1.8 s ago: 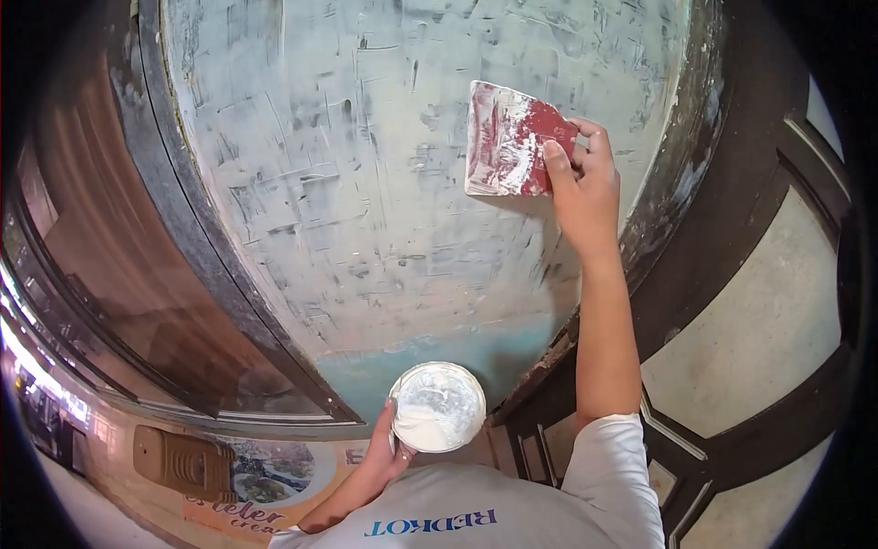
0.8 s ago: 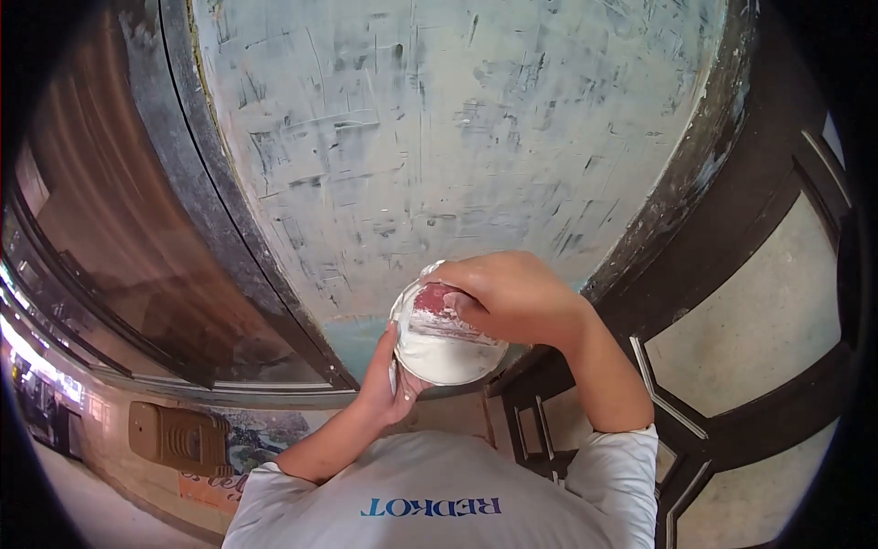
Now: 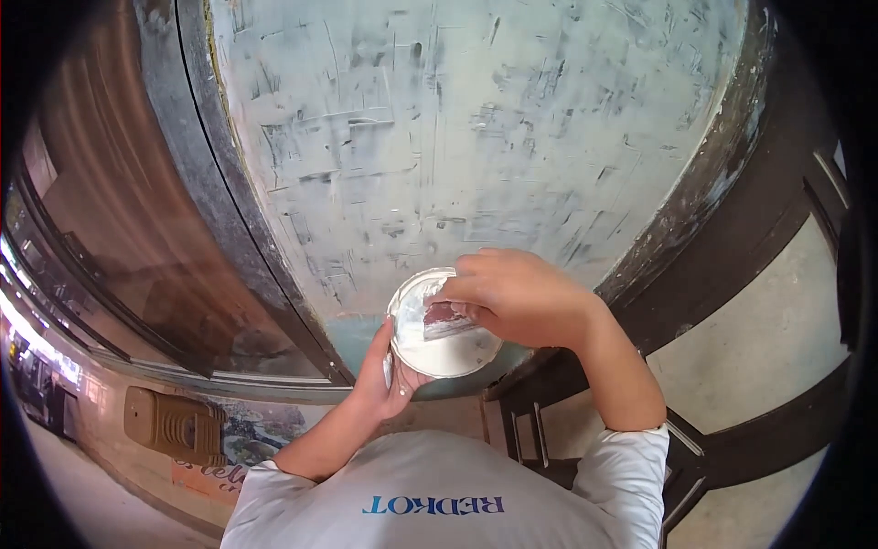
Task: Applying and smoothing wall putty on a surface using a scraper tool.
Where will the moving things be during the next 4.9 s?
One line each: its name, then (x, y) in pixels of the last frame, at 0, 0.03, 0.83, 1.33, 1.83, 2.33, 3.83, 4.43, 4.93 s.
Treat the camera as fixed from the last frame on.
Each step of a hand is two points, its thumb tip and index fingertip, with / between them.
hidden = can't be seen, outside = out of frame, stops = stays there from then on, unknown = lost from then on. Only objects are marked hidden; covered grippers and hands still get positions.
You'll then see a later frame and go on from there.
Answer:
red putty scraper: (447, 314) (450, 314) (585, 130) (582, 125) (577, 133) (575, 138) (558, 169) (555, 157) (576, 157)
round tub of white putty: (443, 324) (443, 323) (436, 341) (437, 346) (438, 349) (430, 351) (441, 344) (452, 345) (442, 350)
left hand: (388, 318)/(429, 313) (387, 318)/(429, 313) (383, 337)/(418, 331) (384, 341)/(419, 336) (385, 343)/(421, 339) (375, 347)/(411, 341) (383, 338)/(422, 334) (397, 337)/(433, 334) (389, 344)/(423, 339)
right hand: (472, 309)/(443, 301) (473, 303)/(447, 294) (624, 135)/(633, 121) (629, 130)/(634, 117) (622, 136)/(627, 121) (614, 145)/(621, 130) (595, 166)/(600, 155) (602, 154)/(606, 142) (614, 159)/(617, 147)

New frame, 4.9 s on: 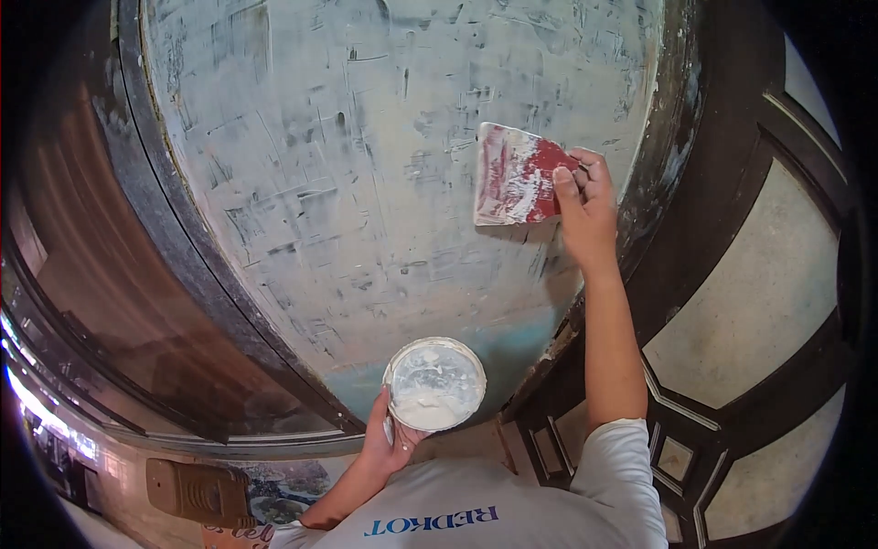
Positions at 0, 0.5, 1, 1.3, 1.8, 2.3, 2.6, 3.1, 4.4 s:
red putty scraper: (521, 176) (517, 180) (501, 185) (530, 226) (530, 341) (522, 328) (517, 358) (495, 362) (542, 359)
round tub of white putty: (435, 384) (438, 390) (440, 395) (445, 397) (468, 376) (472, 392) (441, 401) (425, 418) (407, 423)
right hand: (558, 168)/(560, 155) (549, 173)/(552, 162) (546, 178)/(546, 168) (563, 220)/(564, 207) (543, 308)/(534, 304) (549, 314)/(546, 311) (542, 332)/(539, 330) (522, 351)/(520, 349) (529, 357)/(514, 346)

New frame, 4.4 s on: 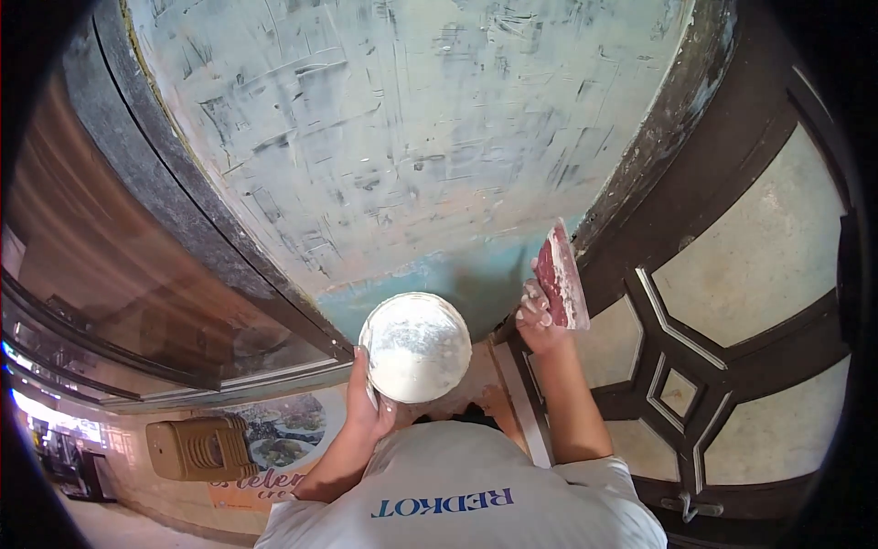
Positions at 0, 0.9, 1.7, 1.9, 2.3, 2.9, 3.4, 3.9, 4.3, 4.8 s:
red putty scraper: (560, 276) (480, 296) (452, 300) (446, 315) (434, 305) (478, 276) (550, 81) (539, 74) (545, 76) (533, 149)
round tub of white putty: (414, 347) (416, 328) (424, 341) (429, 339) (429, 336) (433, 316) (436, 299) (445, 300) (446, 302) (447, 308)
left hand: (357, 349)/(386, 338) (362, 341)/(376, 322) (364, 344)/(390, 329) (373, 336)/(404, 327) (369, 330)/(403, 322) unknown
right hand: (546, 273)/(530, 260) (506, 268)/(505, 266) (477, 265)/(481, 252) (444, 293)/(444, 269) (433, 304)/(447, 282) (516, 275)/(513, 260) (588, 90)/(574, 83) (575, 81)/(563, 77) (581, 84)/(568, 78) (559, 149)/(551, 142)

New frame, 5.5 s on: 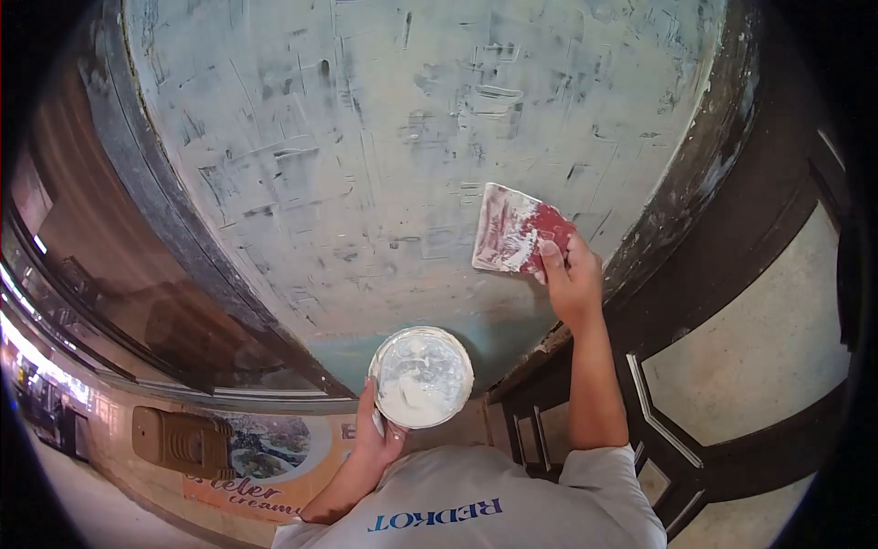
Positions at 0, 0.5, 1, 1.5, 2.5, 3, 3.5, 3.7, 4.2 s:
red putty scraper: (519, 232) (495, 228) (514, 237) (508, 209) (567, 152) (528, 115) (491, 134) (611, 136) (566, 236)
round tub of white putty: (421, 377) (424, 378) (420, 378) (420, 381) (424, 387) (423, 394) (427, 398) (414, 404) (439, 385)
left hand: (367, 379)/(396, 368) (370, 379)/(399, 369) (366, 379)/(396, 368) (368, 382)/(397, 371) (371, 387)/(400, 377) (369, 395)/(397, 383) (369, 400)/(398, 389) (360, 405)/(389, 393) (381, 386)/(411, 373)
right hand: (542, 236)/(538, 228) (530, 238)/(523, 230) (538, 242)/(532, 235) (545, 218)/(535, 210) (589, 160)/(581, 155) (579, 126)/(570, 125) (535, 144)/(539, 144) (633, 145)/(622, 146) (613, 227)/(602, 212)

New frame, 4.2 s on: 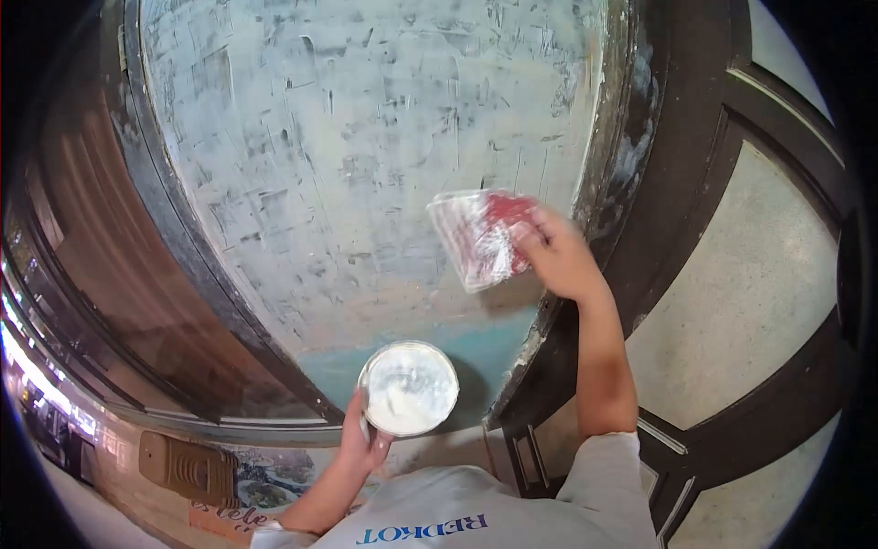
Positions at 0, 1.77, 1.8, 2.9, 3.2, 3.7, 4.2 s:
red putty scraper: (483, 236) (452, 261) (455, 258) (496, 286) (512, 289) (548, 240) (540, 130)
round tub of white putty: (409, 388) (432, 291) (433, 291) (466, 288) (472, 290) (474, 303) (467, 311)
left hand: (356, 388)/(385, 379) (380, 286)/(418, 271) (381, 287)/(419, 271) (411, 286)/(448, 275) (415, 290)/(450, 278) (419, 301)/(453, 291) (415, 309)/(446, 299)
right hand: (521, 221)/(515, 212) (476, 251)/(472, 234) (480, 249)/(476, 231) (534, 304)/(528, 284) (530, 316)/(529, 297) (580, 253)/(573, 233) (535, 177)/(532, 145)

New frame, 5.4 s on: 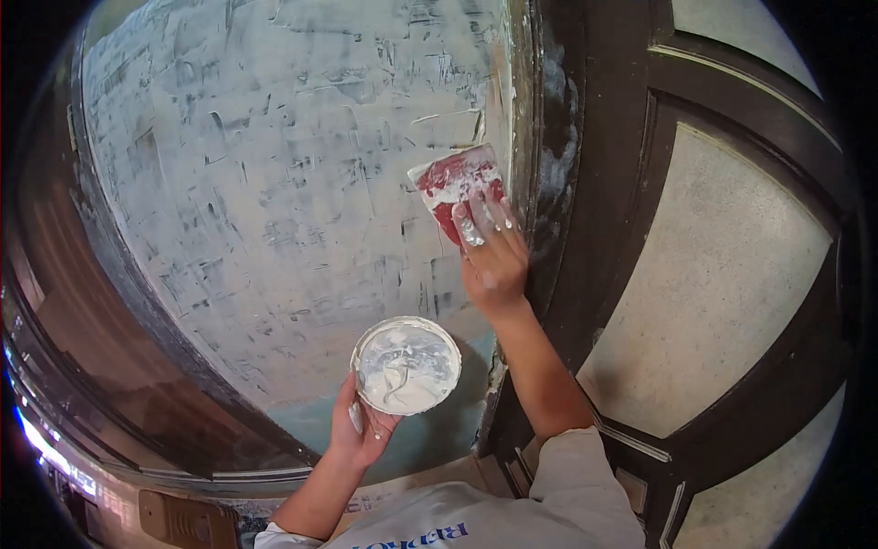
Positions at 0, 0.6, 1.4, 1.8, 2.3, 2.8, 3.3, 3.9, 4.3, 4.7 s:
red putty scraper: (458, 188) (500, 127) (434, 136) (430, 137) (439, 100) (432, 34) (436, 46) (440, 73) outside (422, 47)
round tub of white putty: (406, 365) (402, 376) (418, 369) (444, 366) (444, 376) (436, 374) (437, 375) (438, 378) (437, 384) (442, 391)
left hand: (351, 371)/(383, 355) (350, 382)/(380, 367) (369, 379)/(397, 363) (393, 377)/(422, 360) (396, 384)/(423, 370) (389, 380)/(417, 367) (392, 380)/(418, 367) (392, 381)/(420, 369) (394, 386)/(422, 375) (398, 392)/(424, 382)
right hand: (466, 235)/(450, 206) (523, 120)/(526, 111) (439, 103)/(436, 97) (423, 102)/(420, 95) (433, 69)/(427, 60) (432, 16)/(425, 9) (434, 23)/(424, 15) (434, 38)/(427, 28) outside (431, 89)/(434, 74)

